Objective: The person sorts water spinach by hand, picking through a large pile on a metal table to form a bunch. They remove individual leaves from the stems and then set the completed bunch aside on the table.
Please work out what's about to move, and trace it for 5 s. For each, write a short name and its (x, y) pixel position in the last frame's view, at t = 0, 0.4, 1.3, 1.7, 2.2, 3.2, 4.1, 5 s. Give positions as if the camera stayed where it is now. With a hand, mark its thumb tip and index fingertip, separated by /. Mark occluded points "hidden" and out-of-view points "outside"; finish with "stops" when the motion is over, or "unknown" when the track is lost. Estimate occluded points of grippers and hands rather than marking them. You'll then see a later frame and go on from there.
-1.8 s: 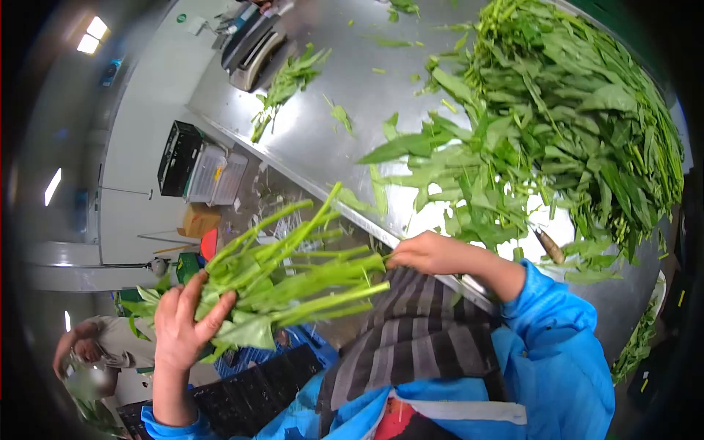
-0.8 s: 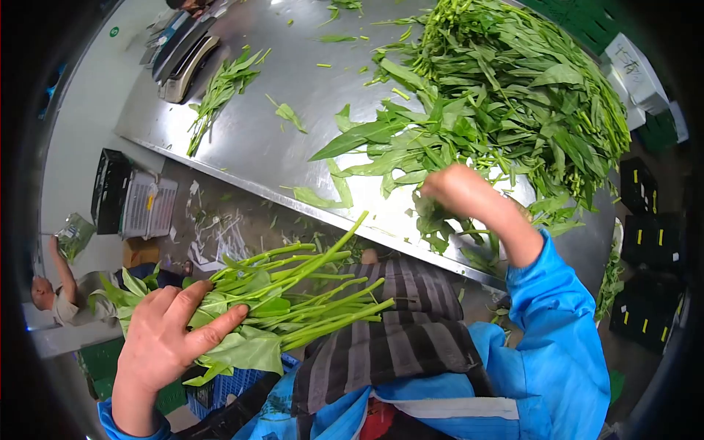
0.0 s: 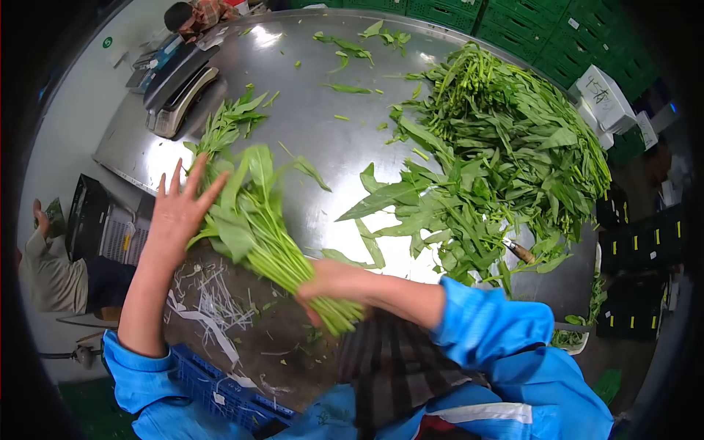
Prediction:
large water spinach bunch: (264, 236) (500, 162) (387, 224) (366, 248) (369, 264) (359, 256) (366, 254) (365, 257)
left hand: (206, 235)/(229, 186) (276, 313)/(274, 290) (357, 299)/(374, 296) (364, 303)/(372, 294) (367, 319)/(374, 311) (355, 316)/(366, 314) (347, 319)/(357, 310) (356, 324)/(359, 313)
right hand: (304, 296)/(300, 292) (468, 200)/(467, 201) (380, 291)/(377, 290) (380, 313)/(378, 308) (400, 309)/(386, 315) (445, 302)/(438, 316) (393, 315)/(389, 317) (371, 257)/(375, 262)

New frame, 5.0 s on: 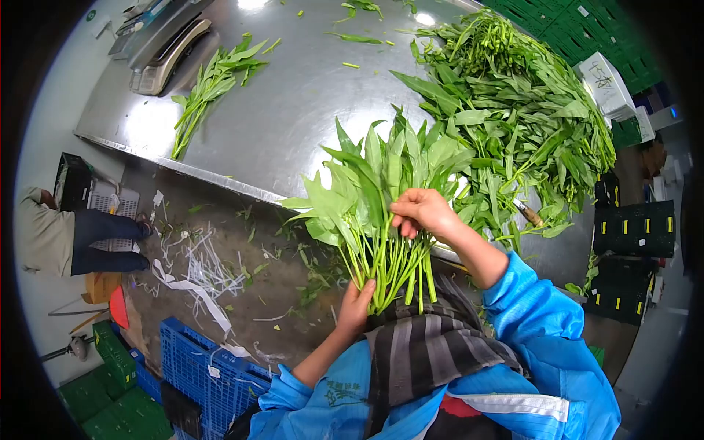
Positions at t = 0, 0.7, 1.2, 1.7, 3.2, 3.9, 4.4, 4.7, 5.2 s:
left hand: (371, 283)/(372, 271) (393, 282)/(392, 271) (394, 278)/(392, 275) (389, 281)/(394, 276) (387, 269)/(397, 262) (380, 279)/(376, 261) (362, 269)/(370, 259) (371, 267)/(373, 259) (374, 268)/(373, 258)
right hand: (393, 207)/(398, 212) (388, 222)/(391, 219) (376, 201)/(378, 191) (446, 258)/(451, 266) (411, 266)/(411, 277) (396, 272)/(391, 260) (426, 257)/(406, 261) (431, 251)/(409, 261) (418, 266)/(436, 273)

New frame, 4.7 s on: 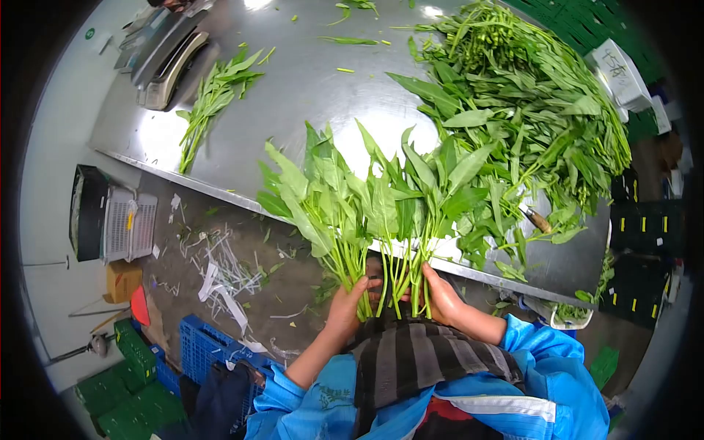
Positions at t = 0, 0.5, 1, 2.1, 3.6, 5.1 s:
large water spinach bunch: (368, 214) (366, 214) (357, 213) (342, 217) (376, 217) (368, 235)
left hand: (362, 279)/(367, 270) (366, 281)/(366, 270) (363, 283)/(363, 271) (349, 286)/(352, 281) (362, 293)/(372, 280) (382, 317)/(388, 301)
right hand: (424, 264)/(403, 272) (407, 281)/(428, 286) (365, 242)/(352, 232) (359, 236)/(357, 227) (412, 276)/(403, 283) (376, 298)/(369, 292)

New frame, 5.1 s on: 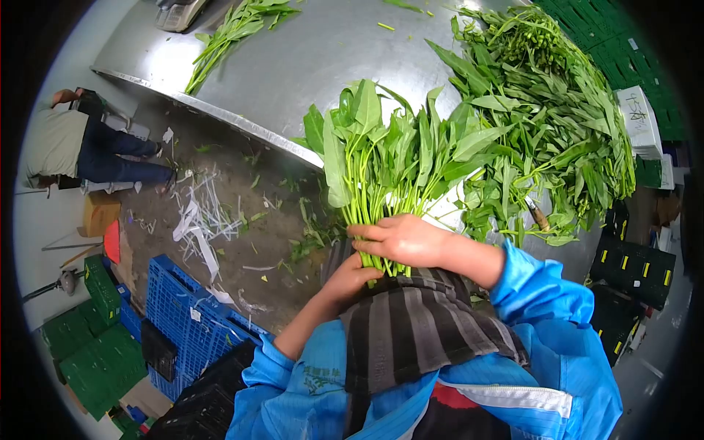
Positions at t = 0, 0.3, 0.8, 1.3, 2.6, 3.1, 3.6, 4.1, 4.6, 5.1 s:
large water spinach bunch: (385, 181) (397, 177) (388, 177) (382, 168) (369, 142) (360, 120) outside (191, 28) (208, 27) (224, 45)
small water spinach bunch: (231, 33) (231, 33) (231, 33) (231, 33) (231, 33) (231, 33) (231, 33) (231, 33) (243, 21) hidden
narrow water spinach leaf: hidden hidden (422, 133) (535, 142) stops
left hand: (380, 274)/(388, 258) (368, 272)/(376, 260) (371, 263)/(381, 251) (396, 259)/(395, 244) (390, 227)/(397, 213) (366, 200)/(378, 197) outside (185, 69)/(185, 71) (209, 56)/(213, 56) (249, 102)/(267, 96)
right hand: (384, 248)/(377, 241) (378, 251)/(367, 245) (486, 153)/(485, 139) (390, 230)/(387, 239) (417, 200)/(413, 200) (403, 192)/(399, 200) (300, 112)/(300, 121) (203, 52)/(208, 69) (212, 53)/(212, 61) (271, 57)/(260, 67)

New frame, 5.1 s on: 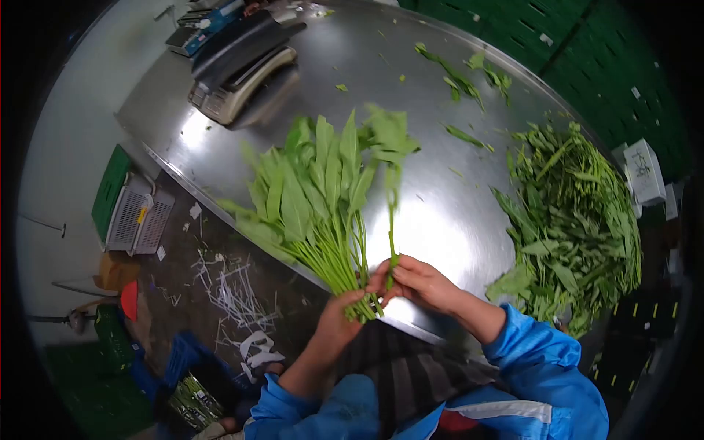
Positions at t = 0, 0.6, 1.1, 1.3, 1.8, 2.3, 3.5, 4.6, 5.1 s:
large water spinach bunch: (319, 214) (349, 264) (344, 270) (344, 268) (349, 272) (350, 267) (354, 264) (336, 239) (250, 136)
left hand: (357, 293)/(368, 279) (374, 342)/(377, 328) (370, 338)/(373, 330) (364, 339)/(371, 326) (361, 338)/(369, 328) (370, 338)/(385, 331) (372, 348)/(378, 331) (326, 344)/(328, 318) (273, 205)/(268, 192)
right hand: (394, 267)/(377, 269) (391, 351)/(402, 346) (385, 323)/(400, 320) (389, 312)/(395, 317) (401, 326)/(404, 330) (388, 318)/(396, 323) (450, 216)/(448, 217) (483, 268)/(483, 263) (466, 297)/(466, 301)

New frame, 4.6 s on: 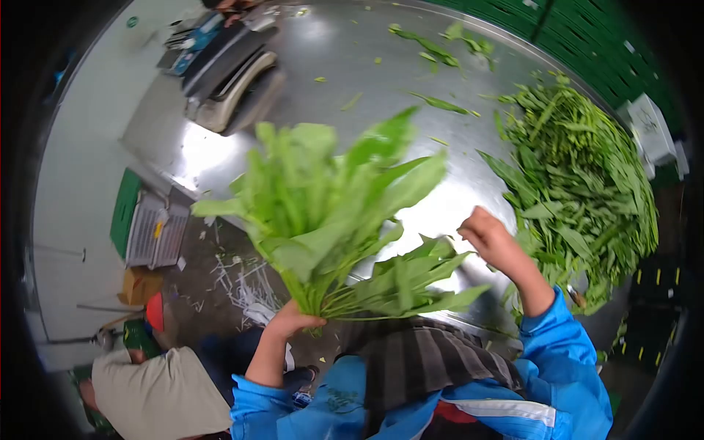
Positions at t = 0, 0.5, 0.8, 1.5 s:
large water spinach bunch: (319, 220) (233, 138) (436, 133) (258, 104)
left hand: (317, 322)/(319, 298) (261, 197)/(257, 186) (334, 184)/(347, 163) (215, 169)/(216, 151)
right hand: (467, 233)/(468, 228) (461, 268)/(462, 272) (418, 302)/(421, 301) (463, 282)/(464, 279)

